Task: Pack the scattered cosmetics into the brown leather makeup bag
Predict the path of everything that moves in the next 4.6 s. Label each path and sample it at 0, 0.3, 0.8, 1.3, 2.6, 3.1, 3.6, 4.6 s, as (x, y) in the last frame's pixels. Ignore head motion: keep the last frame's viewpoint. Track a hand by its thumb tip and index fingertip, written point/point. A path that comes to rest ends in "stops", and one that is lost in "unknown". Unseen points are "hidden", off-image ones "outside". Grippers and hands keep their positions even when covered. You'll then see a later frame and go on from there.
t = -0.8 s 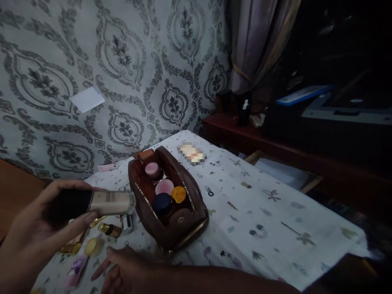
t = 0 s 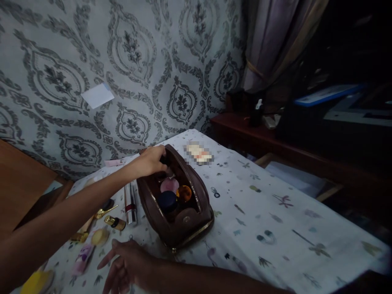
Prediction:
right hand: (115, 239)/(100, 272) (114, 239)/(100, 272) (114, 240)/(99, 271) (113, 240)/(97, 272) (110, 241)/(98, 274) (111, 238)/(98, 275) (111, 238)/(98, 274) (108, 240)/(98, 275)

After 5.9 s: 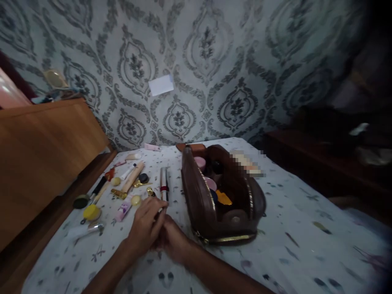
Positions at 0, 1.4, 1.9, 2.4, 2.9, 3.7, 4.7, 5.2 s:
gold cosmetic tube: (119, 194) (119, 194) (119, 194) (119, 194) (119, 194) (119, 194) (111, 196) (111, 201)
left hand: (162, 209)/(168, 206) (136, 206)/(136, 198) (134, 204)/(133, 194) (134, 209)/(134, 199) (134, 211)/(135, 198) (107, 196)/(115, 194) (110, 191)/(110, 195) (105, 200)/(108, 199)
right hand: (152, 210)/(149, 231) (141, 202)/(152, 191) (143, 206)/(155, 191) stops

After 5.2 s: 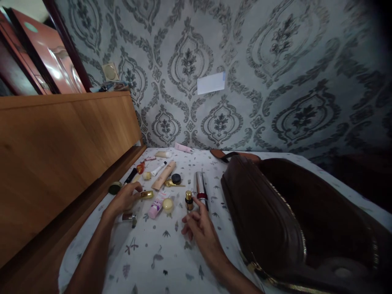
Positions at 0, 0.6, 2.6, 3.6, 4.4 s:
translucent orange bottle: (140, 167) hidden (196, 205) (190, 212) (187, 212)
right hand: (187, 213)/(192, 197) (187, 212)/(195, 198) (198, 218)/(176, 204) (197, 205)/(182, 208) (197, 205)/(187, 206)

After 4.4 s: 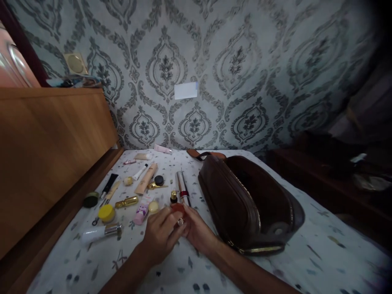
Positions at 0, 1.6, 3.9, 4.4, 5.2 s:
translucent orange bottle: (178, 212) (186, 202) hidden hidden (251, 169)
left hand: (181, 220)/(183, 215) (198, 189)/(186, 189) unknown
right hand: (183, 203)/(173, 205) (185, 208)/(175, 217) (180, 244)/(181, 250) unknown

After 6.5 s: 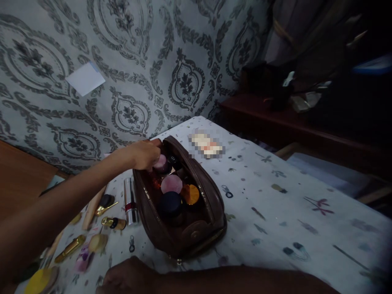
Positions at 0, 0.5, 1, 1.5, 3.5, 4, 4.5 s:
translucent orange bottle: (156, 179) (156, 182) (154, 175) (156, 165) (148, 163) (164, 168) (190, 189)
left hand: (150, 168)/(147, 169) (151, 169)/(149, 170) (148, 165)/(144, 166) (146, 157)/(144, 159) (144, 150)/(137, 152) (160, 161)/(156, 162) (188, 177)/(185, 182)

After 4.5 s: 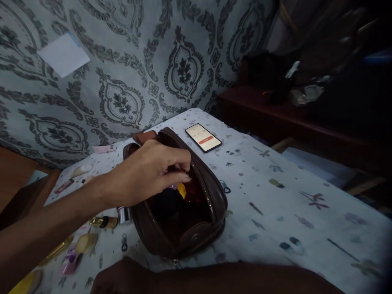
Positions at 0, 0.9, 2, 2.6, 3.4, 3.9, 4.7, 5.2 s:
left hand: (189, 174)/(186, 180) (205, 204)/(208, 208) (204, 204)/(209, 204) (202, 201)/(214, 202) (192, 205)/(191, 201) (176, 205)/(178, 209) (77, 277)/(84, 263) (58, 242)/(68, 232)

